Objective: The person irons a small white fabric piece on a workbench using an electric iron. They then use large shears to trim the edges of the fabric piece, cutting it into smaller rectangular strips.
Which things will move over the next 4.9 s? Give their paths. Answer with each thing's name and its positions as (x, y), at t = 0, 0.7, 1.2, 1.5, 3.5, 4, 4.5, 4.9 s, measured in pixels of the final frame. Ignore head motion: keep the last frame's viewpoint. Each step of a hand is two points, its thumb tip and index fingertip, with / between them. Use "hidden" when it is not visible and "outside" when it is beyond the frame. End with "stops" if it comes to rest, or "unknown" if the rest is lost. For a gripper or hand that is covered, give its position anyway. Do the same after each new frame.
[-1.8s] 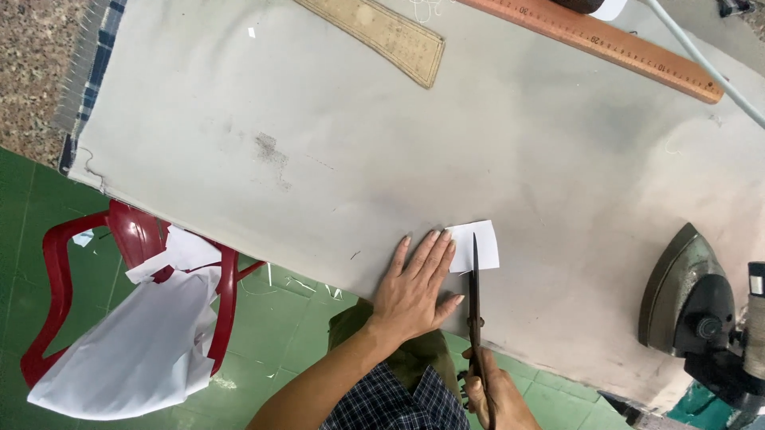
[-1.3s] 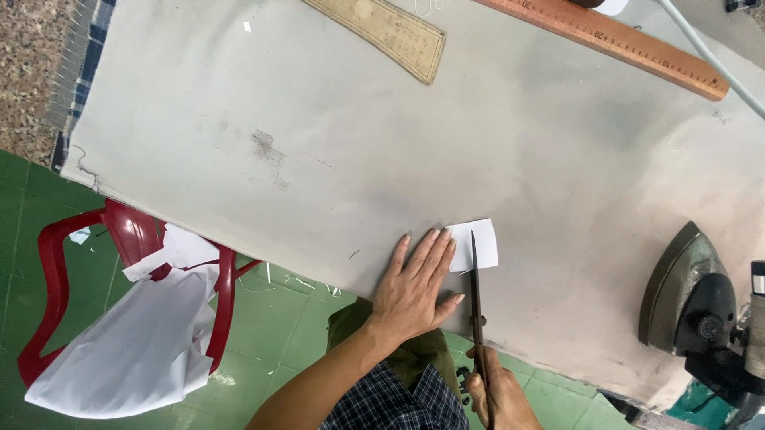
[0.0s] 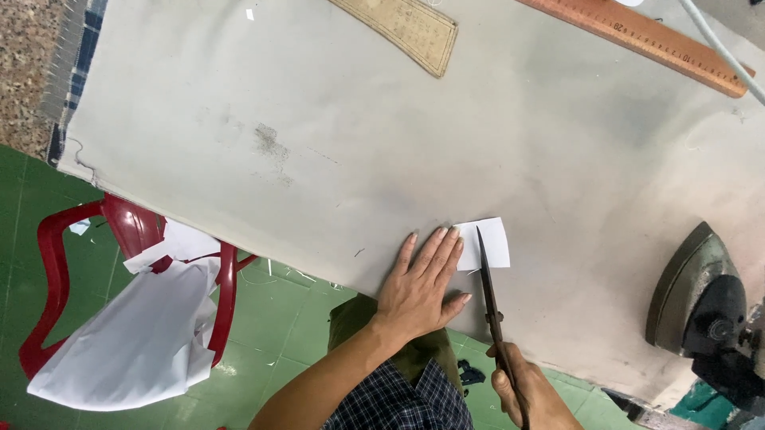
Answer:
large dark metal shears: (494, 319) (496, 313) (510, 310) (575, 317) (479, 336) (475, 329) (475, 323) (477, 322)
small white fabric piece: (476, 245) (472, 245) (468, 246) (474, 251) (431, 262) (434, 255) stops
left hand: (472, 297)/(462, 239) (472, 295)/(462, 238) (470, 294)/(463, 239) (456, 253)/(469, 231) (418, 285)/(407, 253) (446, 297)/(423, 239) stops
right hand: (492, 365)/(483, 350) (494, 362)/(490, 354) (511, 364)/(507, 349) (551, 365)/(541, 347) (486, 390)/(479, 381) (483, 383)/(471, 366) (478, 376)/(470, 360) (482, 375)/(477, 363)

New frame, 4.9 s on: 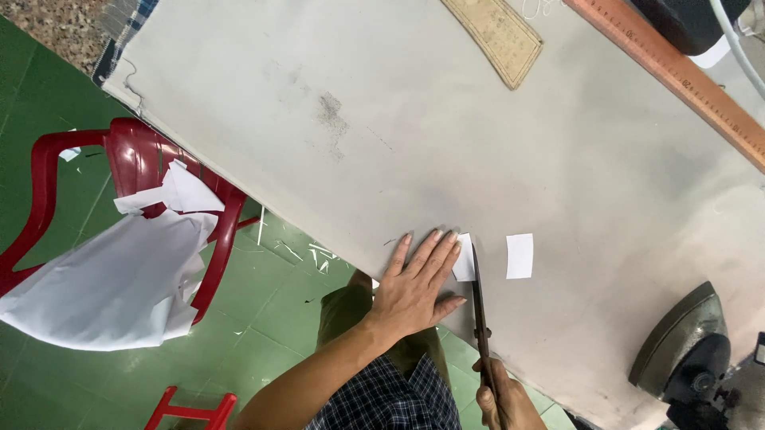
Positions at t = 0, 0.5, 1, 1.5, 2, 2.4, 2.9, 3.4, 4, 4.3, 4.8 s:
large dark metal shears: (482, 332) (485, 332) (487, 333) (489, 328) (489, 325) (578, 340) (583, 353) (566, 327) (590, 259) (591, 258) (476, 364)
small white fabric piece: (465, 258) (465, 257) (465, 257) (465, 258) (465, 258) (398, 183) stops
small white fabric piece: (519, 256) (519, 256) (519, 256) (519, 256) (519, 256) (519, 256) (506, 264) (517, 248) (513, 223) (513, 223) (484, 277)
left hand: (467, 300)/(459, 242) (467, 299)/(460, 242) (467, 298)/(460, 243) (466, 298)/(460, 242) (467, 298)/(460, 243) (482, 248)/(485, 222) (498, 268)/(494, 259) (529, 270)/(517, 264) (517, 331)/(512, 279) (517, 323)/(522, 272) (469, 328)/(480, 272)
right hand: (481, 383)/(472, 372) (482, 381)/(477, 371) (484, 381)/(480, 371) (491, 379)/(482, 370) (488, 374)/(485, 366) (548, 382)/(540, 366) (555, 391)/(543, 377) (539, 370)/(541, 351) (550, 293)/(562, 289) (552, 296)/(560, 286) (475, 391)/(475, 403)

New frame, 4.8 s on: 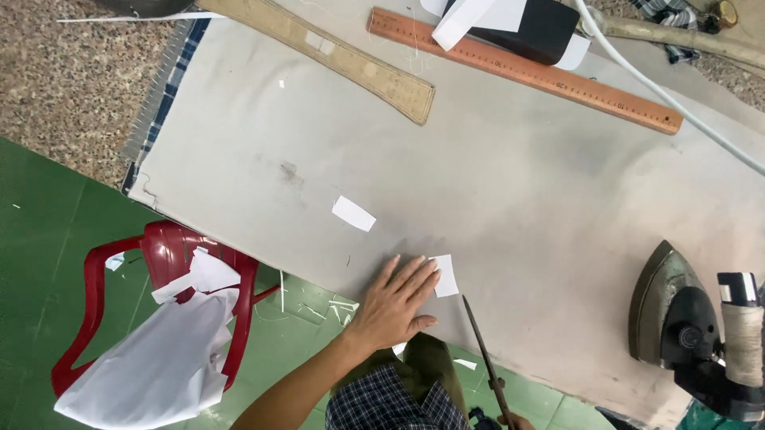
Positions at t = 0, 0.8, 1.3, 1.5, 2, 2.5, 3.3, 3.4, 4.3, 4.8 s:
large dark metal shears: (494, 377) (450, 331) (454, 330) (456, 331) (459, 331) (462, 330) (467, 331) (472, 326) (685, 224) outside
small white fabric piece: (443, 275) (444, 274) (445, 273) (444, 273) (445, 273) (445, 273) (445, 273) (443, 272) (433, 250) (482, 178)
left hand: (440, 323)/(440, 272) (446, 317)/(439, 263) (446, 316)/(438, 263) (446, 316)/(438, 263) (446, 315)/(439, 263) (446, 316)/(440, 263) (446, 314)/(439, 263) (446, 313)/(439, 263) (442, 245)/(432, 237) (502, 194)/(502, 198)
right hand: (499, 405)/(501, 418) (455, 385)/(446, 373) (458, 382)/(453, 381) (459, 383)/(456, 382) (463, 383)/(461, 382) (465, 383)/(465, 383) (474, 382)/(473, 381) (482, 377)/(476, 375) (604, 259)/(619, 229) (419, 322)/(416, 310)

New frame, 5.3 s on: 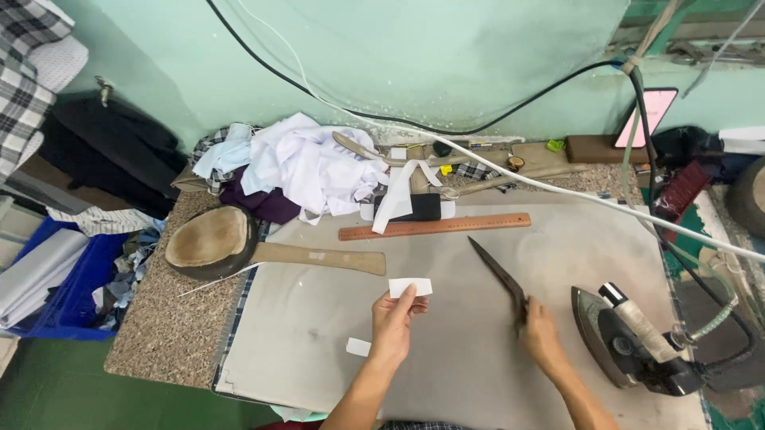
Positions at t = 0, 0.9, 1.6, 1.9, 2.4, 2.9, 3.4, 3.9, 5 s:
large dark metal shears: (509, 284) (485, 250) (496, 238) (485, 234) (492, 239) (425, 292) (423, 290) (430, 293) (433, 286)
small white fabric piece: (410, 287) (406, 278) (429, 267) (421, 286) (413, 272) (398, 247) (398, 251) (402, 251) (408, 251)
left hand: (413, 288)/(418, 288) (414, 276)/(419, 278) (442, 317)/(439, 262) (434, 295)/(431, 276) (419, 276)/(424, 273) (403, 249)/(410, 239) (403, 253)/(408, 249) (404, 253)/(410, 249) (414, 252)/(418, 250)
right hand: (528, 327)/(528, 298) (456, 318)/(456, 268) (449, 279)/(465, 255) (444, 292)/(458, 261) (454, 298)/(465, 266) (440, 345)/(419, 326) (431, 349)/(424, 340) (429, 348)/(433, 341) (426, 346)/(432, 327)

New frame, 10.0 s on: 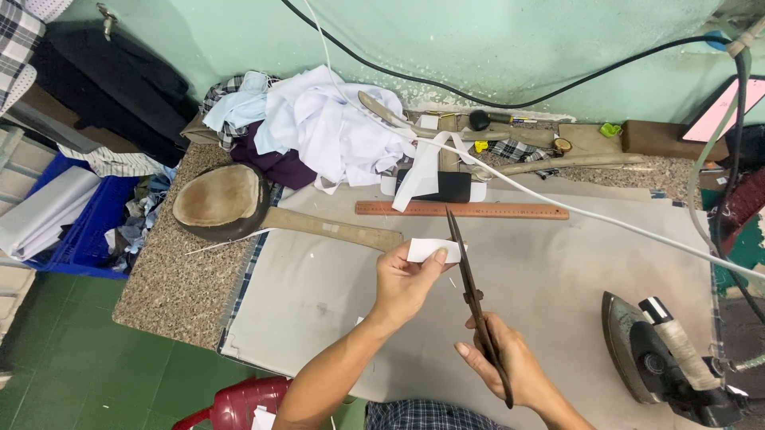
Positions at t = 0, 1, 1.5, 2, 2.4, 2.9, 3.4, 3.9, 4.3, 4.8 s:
left hand: (443, 254)/(447, 247) (446, 256)/(450, 250) (445, 256)/(447, 256) stops
right hand: (461, 347)/(468, 331) (468, 348)/(475, 334) (473, 349)/(478, 335) (475, 351)/(481, 336) (478, 351)/(483, 338) (481, 351)/(486, 340) (482, 352)/(487, 340) (478, 361)/(481, 342) stops

